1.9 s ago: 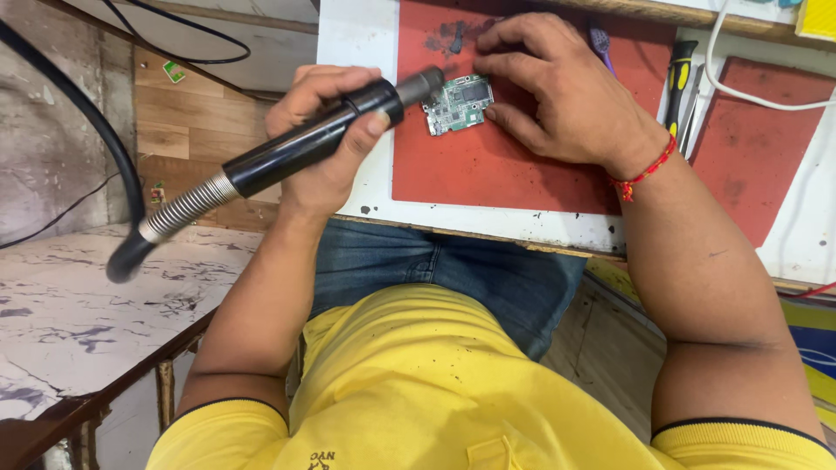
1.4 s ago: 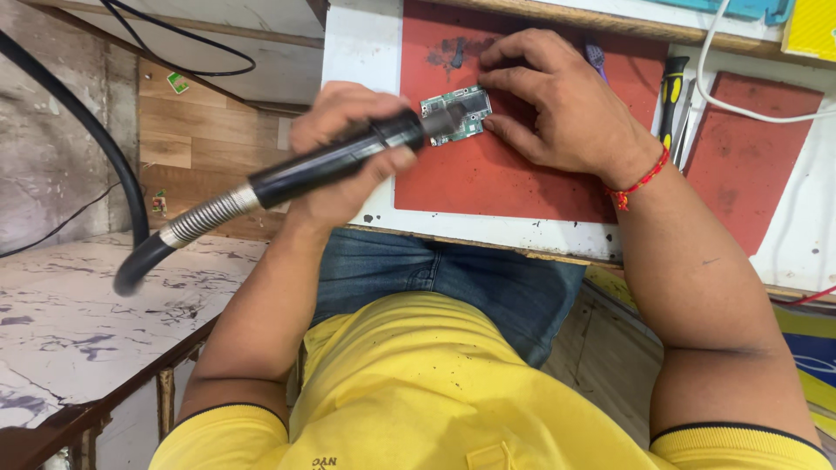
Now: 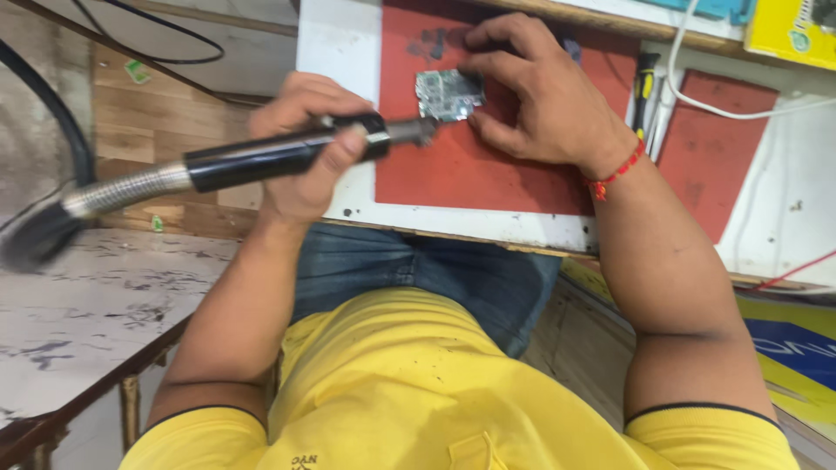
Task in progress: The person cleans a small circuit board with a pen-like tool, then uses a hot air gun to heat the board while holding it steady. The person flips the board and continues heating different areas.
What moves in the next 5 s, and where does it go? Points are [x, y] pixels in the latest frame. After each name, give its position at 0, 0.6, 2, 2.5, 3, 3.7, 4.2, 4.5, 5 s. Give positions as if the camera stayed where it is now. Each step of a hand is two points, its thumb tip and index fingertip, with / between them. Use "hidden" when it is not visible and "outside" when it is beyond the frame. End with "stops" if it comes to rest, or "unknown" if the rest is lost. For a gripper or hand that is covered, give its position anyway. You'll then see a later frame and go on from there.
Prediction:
black hot air gun: [277, 154] [281, 146] [303, 152] [311, 157] [311, 157] [307, 150] [307, 148] [313, 160] [317, 158]
left hand: [356, 130]/[353, 109] [360, 119]/[351, 89] [393, 141]/[375, 97] [399, 155]/[382, 109] [403, 157]/[385, 113] [400, 147]/[377, 101] [398, 137]/[375, 90] [403, 161]/[384, 110] [405, 158]/[388, 108]
right hand: [478, 120]/[465, 68] [487, 107]/[469, 66] [482, 114]/[467, 72] [483, 107]/[475, 70] [483, 106]/[475, 70] [484, 107]/[475, 69] [484, 106]/[474, 71] [484, 107]/[471, 68] [489, 99]/[476, 60]

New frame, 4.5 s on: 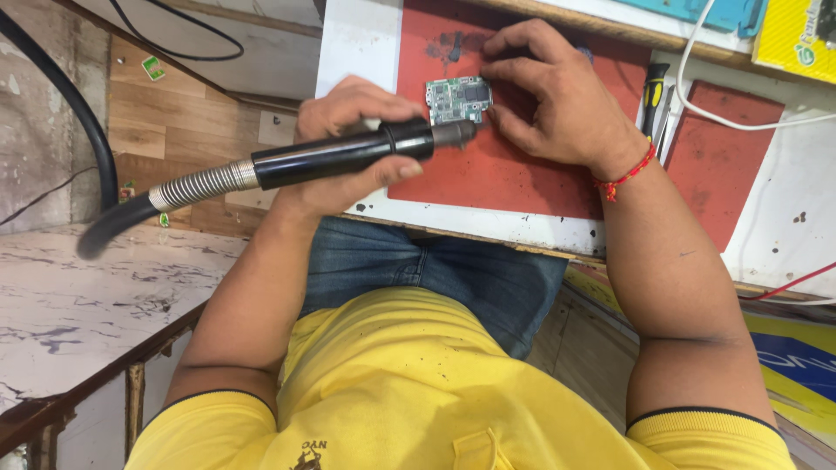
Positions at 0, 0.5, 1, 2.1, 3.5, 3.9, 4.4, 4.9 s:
black hot air gun: [330, 155] [335, 154] [317, 144] [328, 156] [330, 162] [318, 151] stops
small green circuit board: [458, 99] [464, 91] [462, 93] [470, 97] [456, 105] [451, 114] [451, 112] [463, 107]
left hand: [417, 160]/[402, 110] [420, 157]/[405, 109] [404, 140]/[387, 100] [408, 145]/[393, 103] [414, 157]/[396, 108] [397, 137]/[379, 99] [404, 137]/[391, 104] [400, 136]/[386, 99]

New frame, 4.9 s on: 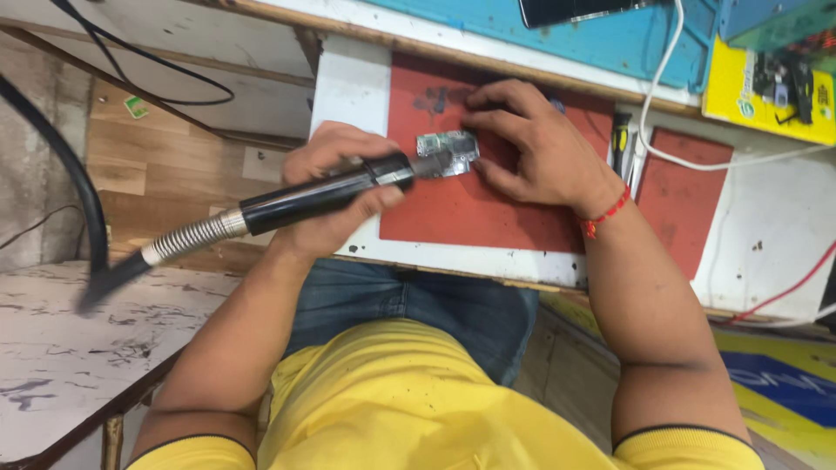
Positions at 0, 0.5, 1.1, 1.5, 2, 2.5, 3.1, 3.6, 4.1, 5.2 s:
black hot air gun: [317, 197] [326, 200] [297, 184] [319, 197] [311, 190] [298, 183] [325, 201] [311, 191] [302, 182] [317, 199]

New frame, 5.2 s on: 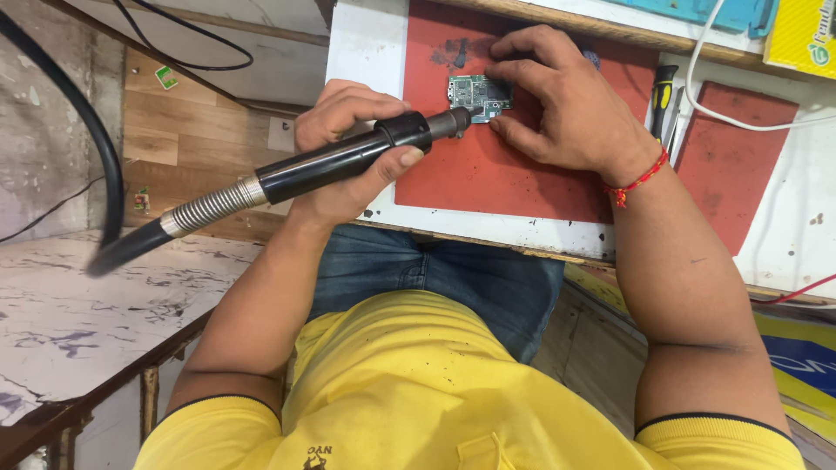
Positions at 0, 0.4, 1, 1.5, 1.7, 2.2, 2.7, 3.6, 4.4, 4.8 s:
black hot air gun: [333, 161] [326, 154] [311, 159] [324, 156] [320, 147] [338, 168] [337, 180] [349, 174] [333, 158] [336, 160]
small green circuit board: [479, 97] [479, 99] [477, 106] [472, 97] [468, 92] [467, 106] [473, 115] [469, 120] [473, 132] [478, 115]
left hand: [412, 145]/[389, 110] [403, 137]/[386, 106] [391, 144]/[372, 108] [400, 144]/[388, 120] [398, 133]/[385, 107] [412, 153]/[396, 121] [410, 165]/[394, 131] [420, 159]/[405, 122] [420, 161]/[404, 124] [416, 154]/[405, 120]
right hand: [499, 125]/[489, 71] [500, 125]/[490, 72] [500, 132]/[487, 79] [495, 122]/[484, 71] [490, 117]/[479, 66] [491, 130]/[479, 80] [501, 137]/[508, 79] [505, 131]/[503, 96] [506, 140]/[507, 106] [504, 139]/[517, 104]

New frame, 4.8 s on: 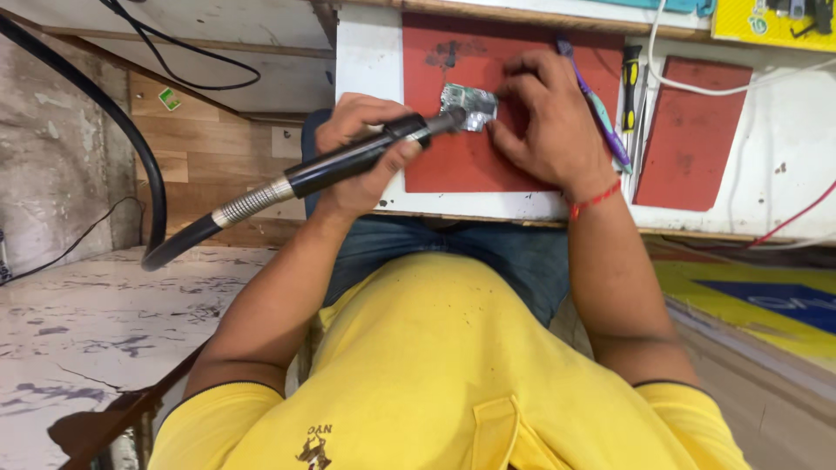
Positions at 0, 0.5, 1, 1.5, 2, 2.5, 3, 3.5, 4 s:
black hot air gun: [349, 159] [329, 157] [345, 159] [369, 163] [370, 171] [361, 163] [351, 147] [354, 156] [368, 164]
small green circuit board: [469, 106] [463, 128] [464, 126] [474, 119] [473, 121] [469, 124] [468, 126] [470, 124] [471, 120]
left hand: [419, 147]/[405, 118] [403, 150]/[389, 123] [418, 146]/[399, 114] [431, 147]/[411, 114] [433, 161]/[416, 126] [430, 154]/[414, 123] [426, 136]/[406, 113] [431, 150]/[410, 114] [433, 158]/[417, 121]
right hand: [494, 125]/[503, 93] [488, 144]/[495, 112] [491, 136]/[490, 104] [501, 131]/[501, 99] [503, 134]/[503, 105] [500, 134]/[501, 101] stops

